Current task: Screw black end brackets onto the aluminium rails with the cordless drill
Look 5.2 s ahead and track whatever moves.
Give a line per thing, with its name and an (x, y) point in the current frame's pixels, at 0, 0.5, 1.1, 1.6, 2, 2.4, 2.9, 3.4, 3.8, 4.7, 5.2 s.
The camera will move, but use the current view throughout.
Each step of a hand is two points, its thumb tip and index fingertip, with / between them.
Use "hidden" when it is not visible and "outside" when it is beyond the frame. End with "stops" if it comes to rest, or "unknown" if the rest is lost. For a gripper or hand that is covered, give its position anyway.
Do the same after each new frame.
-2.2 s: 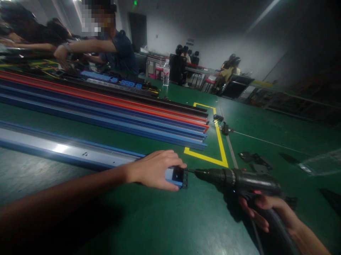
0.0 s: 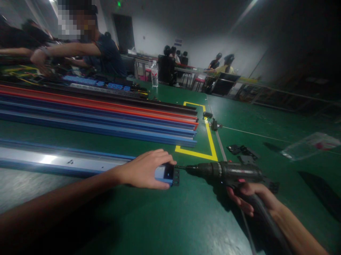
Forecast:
right hand: (241, 190)/(231, 194) (241, 190)/(230, 194) (240, 189)/(231, 193) (241, 190)/(231, 194) (241, 191)/(231, 194) (240, 189)/(230, 193) (240, 190)/(229, 192) (240, 189)/(229, 192) (240, 189)/(227, 191) (244, 191)/(223, 190) (241, 192)/(229, 193)

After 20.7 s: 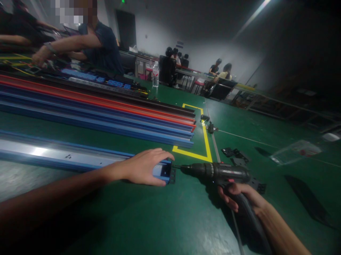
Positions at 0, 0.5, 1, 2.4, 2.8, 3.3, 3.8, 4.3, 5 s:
blue aluminium rail with silver strip and black end bracket: (84, 159) (85, 159) (84, 159) (91, 158) (91, 159) (85, 158) (85, 158) (85, 160) (77, 160)
left hand: (164, 185)/(175, 161) (164, 185)/(170, 160) (164, 184)/(163, 167) stops
right hand: (230, 191)/(222, 194) (231, 191)/(220, 192) (231, 190)/(220, 193) (230, 191)/(221, 193) (230, 192)/(221, 193) (230, 191)/(222, 195) (229, 190)/(221, 191) (231, 190)/(215, 189) (229, 188)/(220, 192)

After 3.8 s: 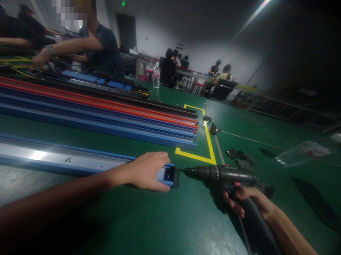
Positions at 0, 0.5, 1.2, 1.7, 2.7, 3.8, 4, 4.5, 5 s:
black cordless drill: (235, 181) (237, 184) (236, 184) (238, 183) (235, 181) (242, 188) stops
blue aluminium rail with silver strip and black end bracket: (85, 162) (85, 165) (76, 165) (89, 163) (88, 160) (97, 171) stops
left hand: (169, 190)/(168, 170) (169, 190)/(168, 169) (169, 191)/(168, 168) (168, 190)/(168, 170) (166, 186)/(166, 169) (162, 192)/(170, 174) stops
right hand: (236, 195)/(227, 196) (238, 194)/(221, 194) (236, 192)/(227, 197) (236, 194)/(230, 201) (234, 195)/(225, 199) (245, 208)/(231, 209) (246, 207)/(231, 210) (243, 205)/(230, 208) (242, 204)/(235, 209)

